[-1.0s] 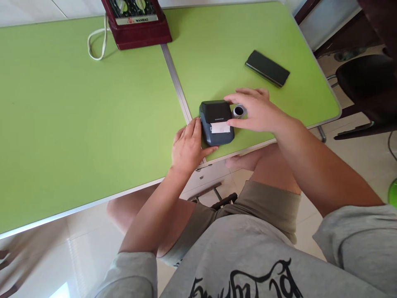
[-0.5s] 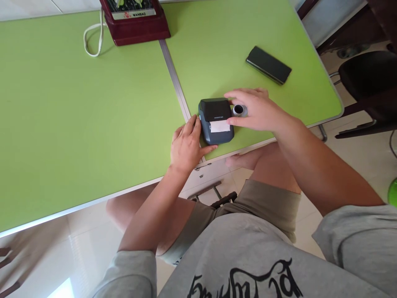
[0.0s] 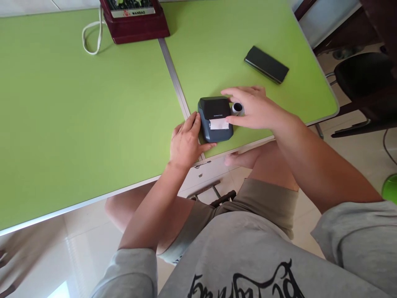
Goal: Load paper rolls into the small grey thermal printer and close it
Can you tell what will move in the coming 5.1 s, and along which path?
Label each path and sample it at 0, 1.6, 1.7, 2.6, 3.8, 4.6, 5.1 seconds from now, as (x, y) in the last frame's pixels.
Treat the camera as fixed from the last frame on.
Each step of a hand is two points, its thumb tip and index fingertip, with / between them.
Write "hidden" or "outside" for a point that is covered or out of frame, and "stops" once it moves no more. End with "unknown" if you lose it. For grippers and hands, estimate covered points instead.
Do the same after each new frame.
white paper roll with small core: hidden (213, 112) (214, 109) (256, 97) (257, 93) stops
white paper roll with wide black core: (238, 108) (238, 108) (238, 108) (238, 108) (222, 101) (215, 114) (218, 117)
right hand: (225, 119)/(217, 96) (216, 113)/(211, 111) (220, 111)/(213, 107) (249, 107)/(254, 91) (223, 109)/(213, 90) (220, 122)/(219, 124) (236, 91)/(234, 80)

